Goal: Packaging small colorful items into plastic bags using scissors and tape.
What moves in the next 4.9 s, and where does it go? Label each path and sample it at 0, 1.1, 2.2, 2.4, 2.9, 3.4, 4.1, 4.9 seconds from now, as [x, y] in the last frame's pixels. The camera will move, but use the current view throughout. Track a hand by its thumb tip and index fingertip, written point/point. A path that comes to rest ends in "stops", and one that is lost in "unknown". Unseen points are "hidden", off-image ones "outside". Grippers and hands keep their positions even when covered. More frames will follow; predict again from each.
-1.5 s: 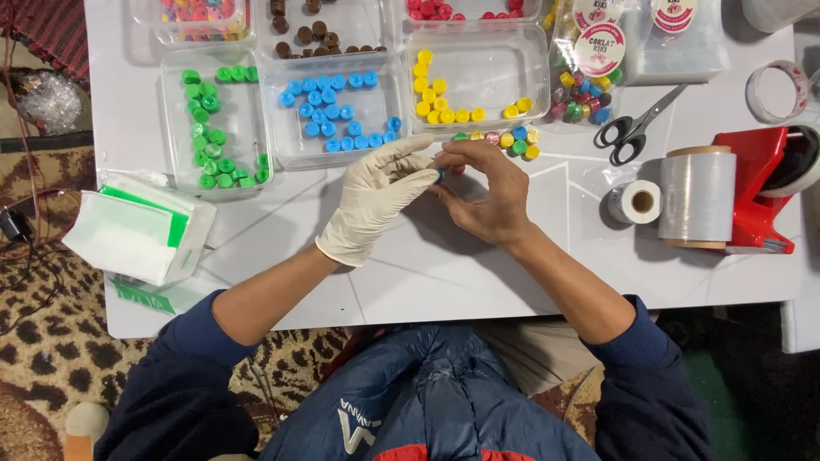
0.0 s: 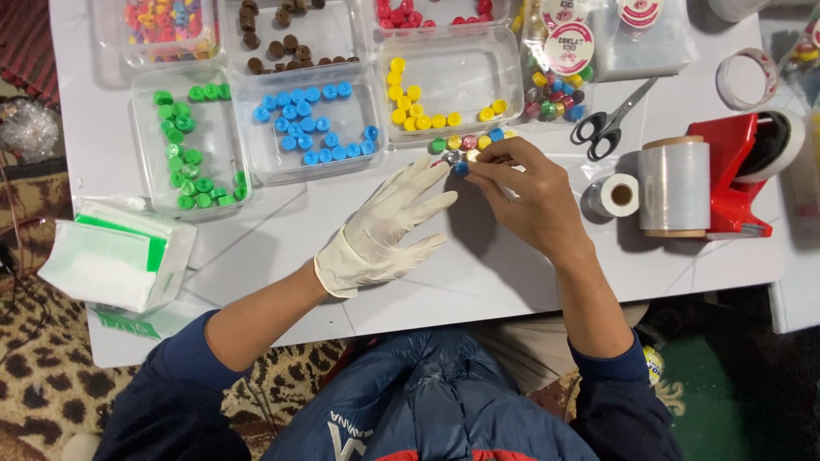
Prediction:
large clear film roll: [674, 187] [698, 183] [678, 185] [683, 184] [692, 186] [671, 185] stops
small white roll: [616, 195] [616, 195] [563, 211] [554, 212] [542, 213] [533, 214] [605, 195] hidden
left hand: [441, 238]/[458, 197] [560, 289]/[591, 203] [496, 305]/[530, 224] [491, 302]/[522, 225] [481, 294]/[513, 226] [476, 287]/[501, 228] [470, 284]/[492, 230] [463, 290]/[486, 248]
right hand: [473, 176]/[472, 164] [664, 197]/[666, 196] [660, 202]/[717, 181] [675, 201]/[714, 184] [658, 199]/[726, 189] [664, 209]/[742, 184] [590, 211]/[603, 207] [607, 138]/[600, 134]

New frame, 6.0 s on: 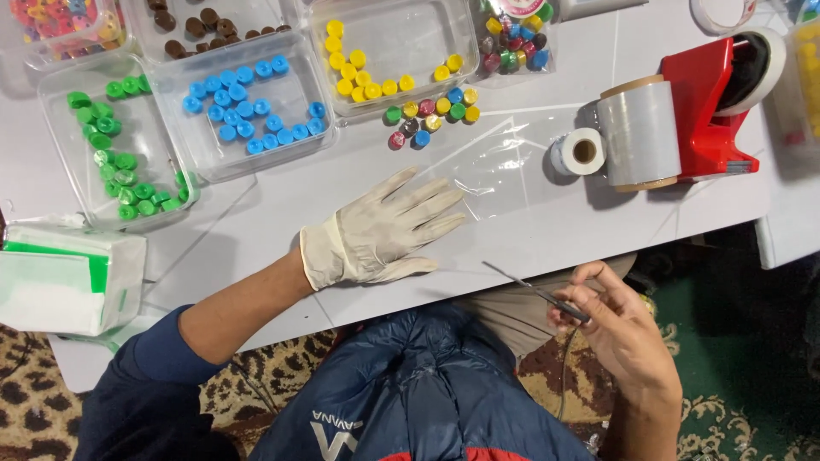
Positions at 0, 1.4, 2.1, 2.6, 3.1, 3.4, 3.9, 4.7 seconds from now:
black-handled scissors: [548, 297] [526, 274] [516, 267] [511, 266] [510, 262] [515, 263] [512, 254] [504, 247]
right hand: [578, 291]/[577, 288] [543, 304]/[534, 291] [520, 291]/[523, 284] [507, 288]/[516, 284] [507, 281]/[514, 282] [515, 284]/[520, 285] [514, 275]/[517, 275] [498, 267]/[509, 271]

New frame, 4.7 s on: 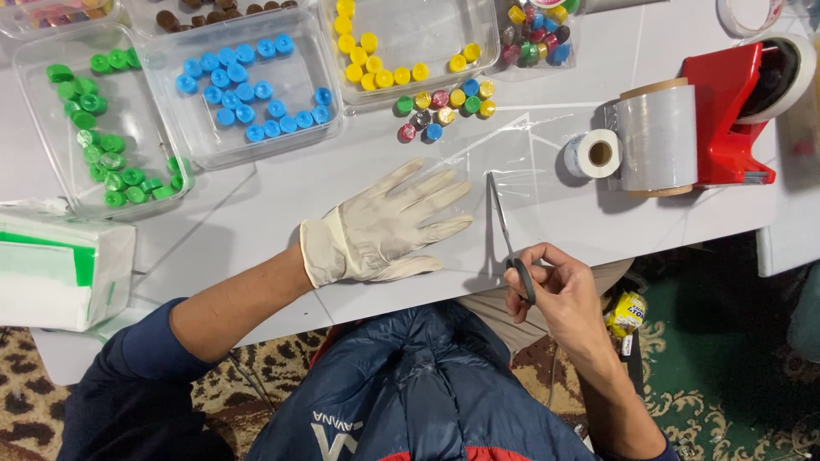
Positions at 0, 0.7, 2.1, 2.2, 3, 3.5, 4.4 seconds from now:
black-handled scissors: [511, 252] [510, 242] [501, 213] [502, 209] [520, 264] [532, 294] [521, 267]
piece of clear film: hidden hidden hidden [451, 182] [453, 189] [455, 200] [449, 203]
left hand: [441, 274]/[472, 222] [441, 272]/[471, 222] [438, 270]/[467, 224] [438, 269]/[466, 224] [462, 218]/[461, 172] [454, 253]/[477, 197] [453, 269]/[480, 215]
right hand: [505, 272]/[515, 277] [503, 264]/[513, 268] [491, 228]/[506, 242] [493, 223]/[511, 233] [523, 297]/[536, 283] [540, 330]/[549, 307] [533, 293]/[545, 276]

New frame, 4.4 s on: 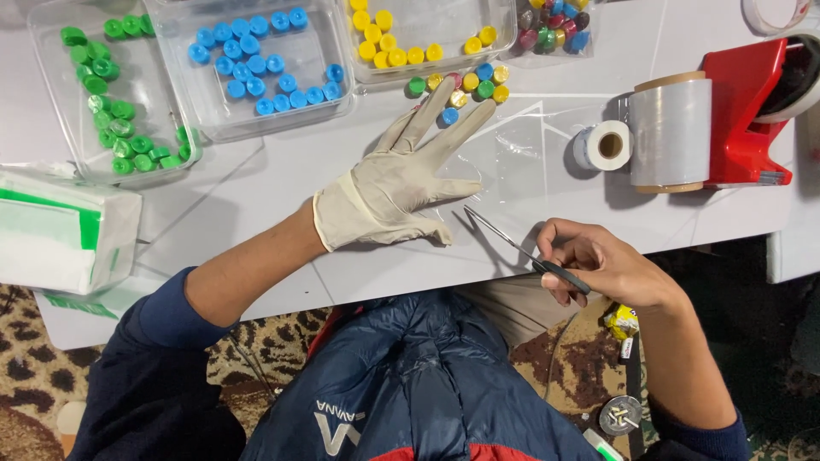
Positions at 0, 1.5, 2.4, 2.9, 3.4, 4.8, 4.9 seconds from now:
black-handled scissors: [528, 255] [516, 250] [513, 248] [504, 239] [495, 234] [645, 52] [626, 51]
piece of clear film: [459, 184] [457, 183] [454, 181] [455, 181] [454, 180] [442, 210] [442, 210]
left hand: [459, 251]/[489, 199] [449, 250]/[492, 198] [443, 253]/[464, 217] [440, 252]/[462, 211] [447, 258]/[452, 218] [430, 201]/[437, 175] [420, 202]/[430, 179]
right hand: [539, 282]/[552, 266] [528, 272]/[549, 261] [529, 271]/[542, 255] [519, 265]/[535, 249] [508, 256]/[531, 240] [683, 66]/[677, 18] [670, 52]/[657, 20]

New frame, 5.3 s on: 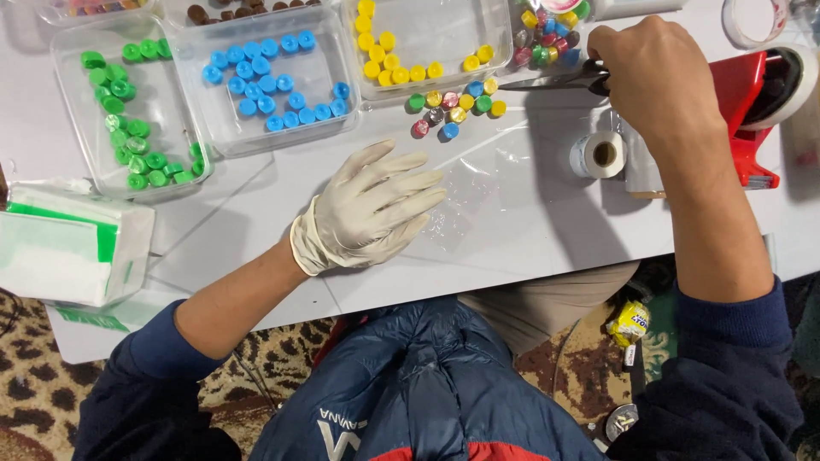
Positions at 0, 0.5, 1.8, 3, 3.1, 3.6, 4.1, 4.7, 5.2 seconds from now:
black-handled scissors: [583, 81] [566, 87] stops
red candy: hidden hidden hidden hidden hidden hidden [438, 59] [399, 172] [400, 170]
piece of clear film: [446, 223] [446, 223] [450, 213] [452, 184] [451, 181] [453, 181] [453, 181] [412, 180] [411, 180]
left hand: [424, 212]/[441, 196] [422, 194]/[437, 185] [388, 181]/[428, 166] [398, 182]/[412, 149] [390, 179]/[408, 147] [385, 174]/[404, 143] [385, 172]/[397, 137] [376, 158]/[389, 139] [405, 186]/[398, 143]
right hand: [650, 76]/[614, 59] [564, 110]/[543, 121] [452, 236]/[464, 208] outside outside outside [441, 53]/[433, 41] [403, 181]/[398, 162] [403, 183]/[403, 165]

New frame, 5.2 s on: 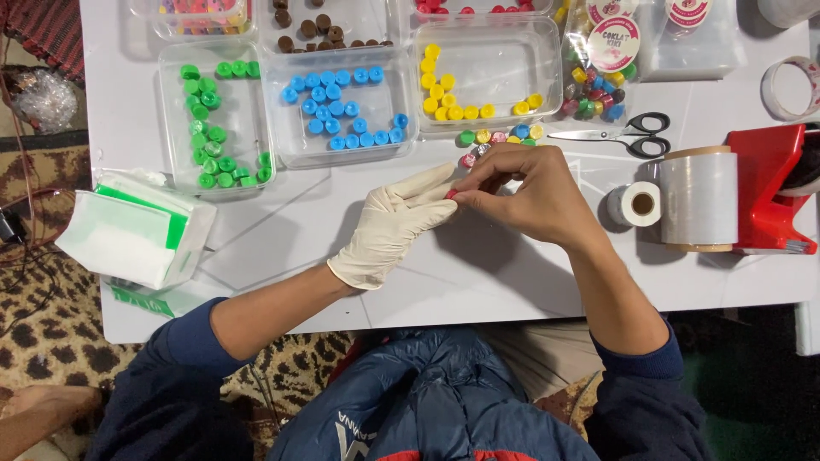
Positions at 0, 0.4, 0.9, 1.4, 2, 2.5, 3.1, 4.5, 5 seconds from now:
red candy: [452, 193] [453, 201] [450, 196] [439, 187] [441, 185] [438, 183] [440, 185] [437, 178] [443, 175]
piece of clear film: [456, 205] [454, 208] [451, 205] [439, 197] [443, 194] [444, 195] [450, 196] [437, 180] [444, 176]
left hand: [456, 208]/[451, 169] [458, 208]/[455, 168] [449, 206]/[433, 143] [444, 199]/[420, 134] [444, 198]/[428, 147] [446, 196]/[432, 151] [446, 197]/[434, 156] [438, 187]/[434, 156] [430, 175]/[439, 152]
right hand: [455, 205]/[457, 189] [462, 204]/[458, 167] [451, 200]/[456, 176] [440, 187]/[442, 170] [441, 183]/[444, 181] [443, 180]/[446, 180] [444, 179]/[444, 179] [441, 182]/[434, 183] [446, 188]/[443, 180]

